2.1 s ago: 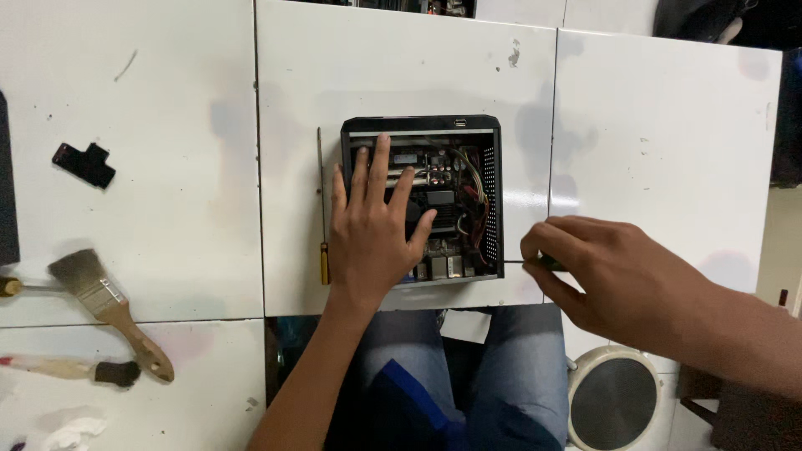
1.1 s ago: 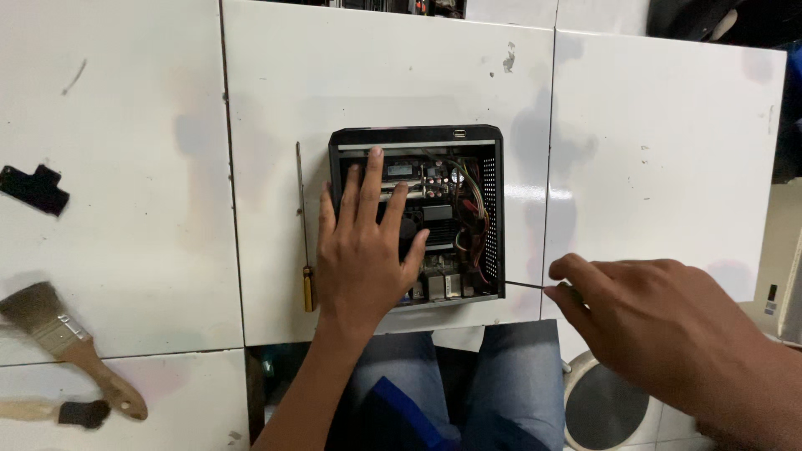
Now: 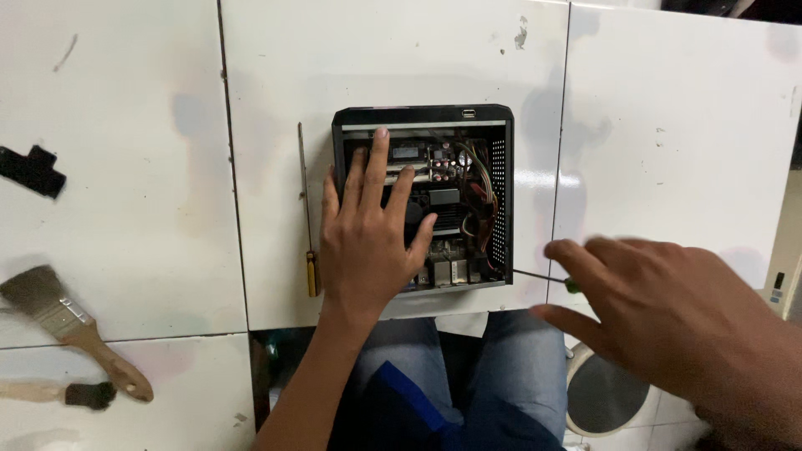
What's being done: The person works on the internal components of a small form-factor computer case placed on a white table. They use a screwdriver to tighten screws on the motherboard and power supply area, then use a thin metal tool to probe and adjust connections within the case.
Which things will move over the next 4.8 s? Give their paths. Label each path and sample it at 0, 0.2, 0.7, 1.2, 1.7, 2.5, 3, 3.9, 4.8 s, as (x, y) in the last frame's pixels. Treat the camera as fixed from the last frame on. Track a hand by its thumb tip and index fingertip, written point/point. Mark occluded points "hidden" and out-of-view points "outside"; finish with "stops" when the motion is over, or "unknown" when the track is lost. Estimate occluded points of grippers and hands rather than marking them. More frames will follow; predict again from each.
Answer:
green-handled screwdriver: (555, 279) (523, 277) (528, 283) (550, 276) (551, 275) (516, 280) (522, 276) (556, 278) (559, 293)
left hand: (432, 215)/(408, 169) (431, 213)/(408, 168) (430, 214)/(408, 170) (429, 214)/(408, 170) (429, 214)/(408, 170) (430, 214)/(408, 170) (430, 215)/(407, 170) (493, 262)/(501, 262) (481, 319)/(480, 266)
right hand: (534, 320)/(552, 253) (561, 299)/(537, 289) (562, 304)/(532, 293) (549, 305)/(552, 276) (557, 293)/(561, 284) (536, 303)/(554, 319) (539, 300)/(548, 298) (569, 296)/(587, 307) (575, 315)/(583, 319)

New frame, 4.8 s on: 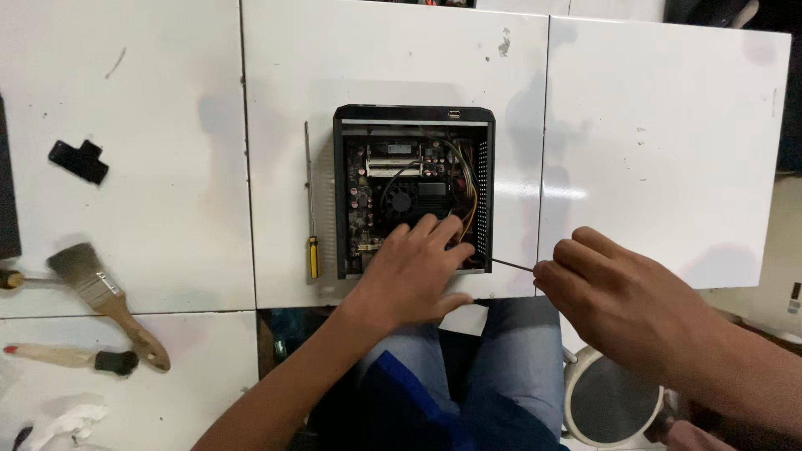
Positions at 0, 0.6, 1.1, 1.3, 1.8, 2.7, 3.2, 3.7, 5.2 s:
green-handled screwdriver: (531, 269) (499, 269) (507, 275) (516, 276) (510, 271) (517, 262) (513, 266) (514, 269) (522, 276)
left hand: (467, 300)/(466, 251) (451, 262)/(445, 272) (446, 256)/(435, 278) (449, 264)/(435, 281) (450, 263)/(437, 280) (448, 262)/(437, 277) (451, 260)/(439, 273) (453, 261)/(440, 270) (454, 276)/(451, 273)
right hand: (545, 289)/(552, 292) (528, 279)/(529, 289) (539, 287)/(538, 297) (528, 325)/(531, 295) (531, 322)/(531, 293) (545, 287)/(540, 284) (535, 306)/(541, 294) (541, 283)/(541, 288) (544, 305)/(539, 287)

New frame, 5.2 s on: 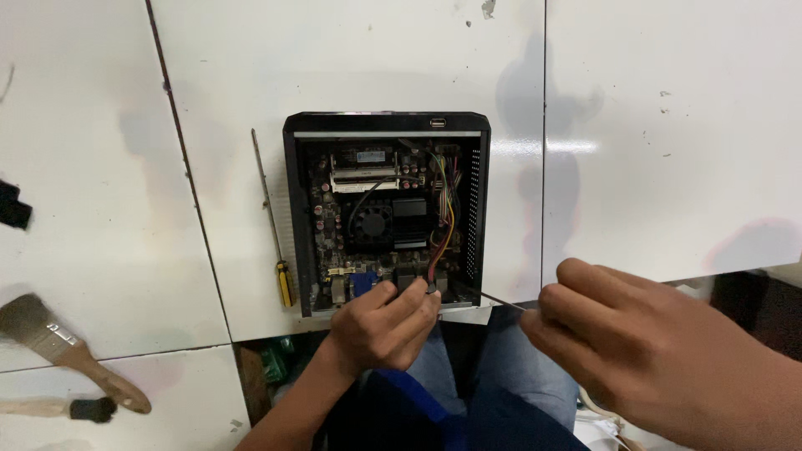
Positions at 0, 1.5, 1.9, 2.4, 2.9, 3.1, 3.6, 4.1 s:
green-handled screwdriver: (519, 309) (485, 298) (480, 295) (476, 291) (475, 290) (477, 290) (488, 292) (478, 288)
left hand: (439, 307)/(437, 299) (438, 306)/(429, 304) (438, 306)/(430, 302) (435, 309)/(433, 298) (433, 306)/(424, 304) (435, 305)/(429, 298) (435, 300)/(426, 300) (435, 297)/(420, 307)
right hand: (546, 347)/(539, 324) (498, 310)/(524, 335) (499, 313)/(522, 336) (504, 301)/(524, 328) (502, 306)/(518, 325) (505, 316)/(528, 331) (520, 328)/(538, 332) (505, 305)/(525, 324)

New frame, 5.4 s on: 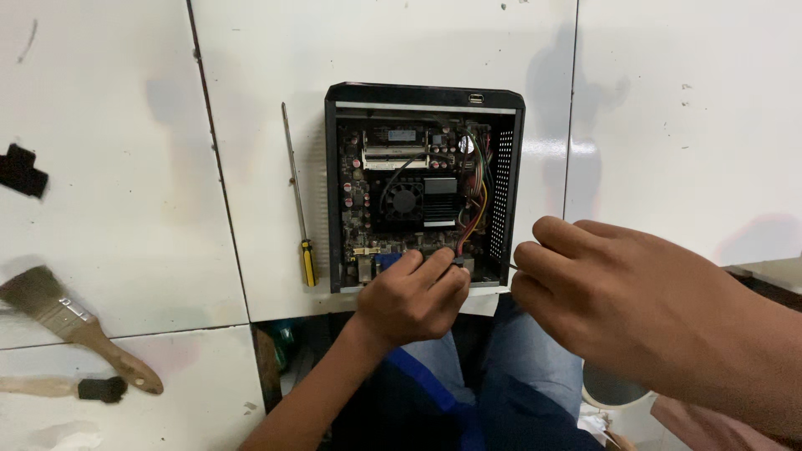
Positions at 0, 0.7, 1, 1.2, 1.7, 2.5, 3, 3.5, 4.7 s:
green-handled screwdriver: (514, 267) (513, 266) (517, 266) (516, 266) (517, 270) (521, 271) (524, 272) (518, 267) (587, 294)
right hand: (552, 302)/(565, 303) (544, 285)/(566, 306) (542, 296)/(567, 305) (548, 289)/(565, 305) (552, 301)/(562, 301) (554, 301)/(564, 304) (562, 305)/(568, 305) (552, 299)/(561, 302) (616, 318)/(629, 322)

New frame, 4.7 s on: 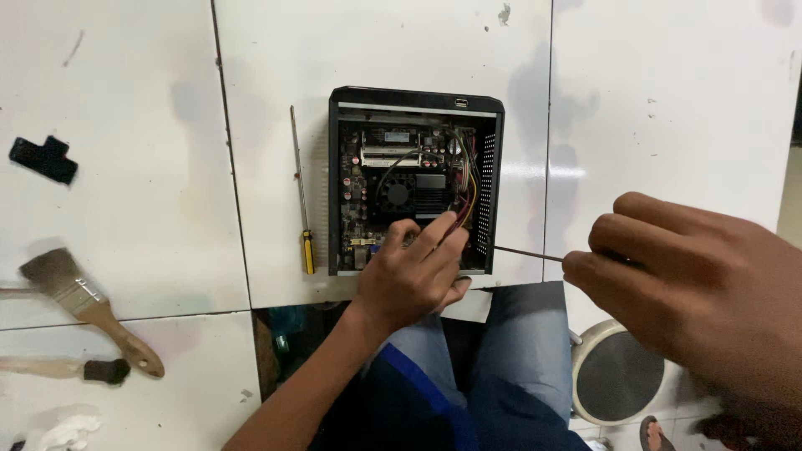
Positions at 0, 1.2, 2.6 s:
green-handled screwdriver: (554, 258) (655, 173) (534, 262)
open black mini computer case: (414, 182) (414, 182) (429, 204)
left hand: (470, 266)/(451, 258) (455, 225)/(460, 229) (455, 251)/(462, 255)
right hand: (577, 275)/(590, 282) (691, 204)/(670, 191) (473, 288)/(493, 258)

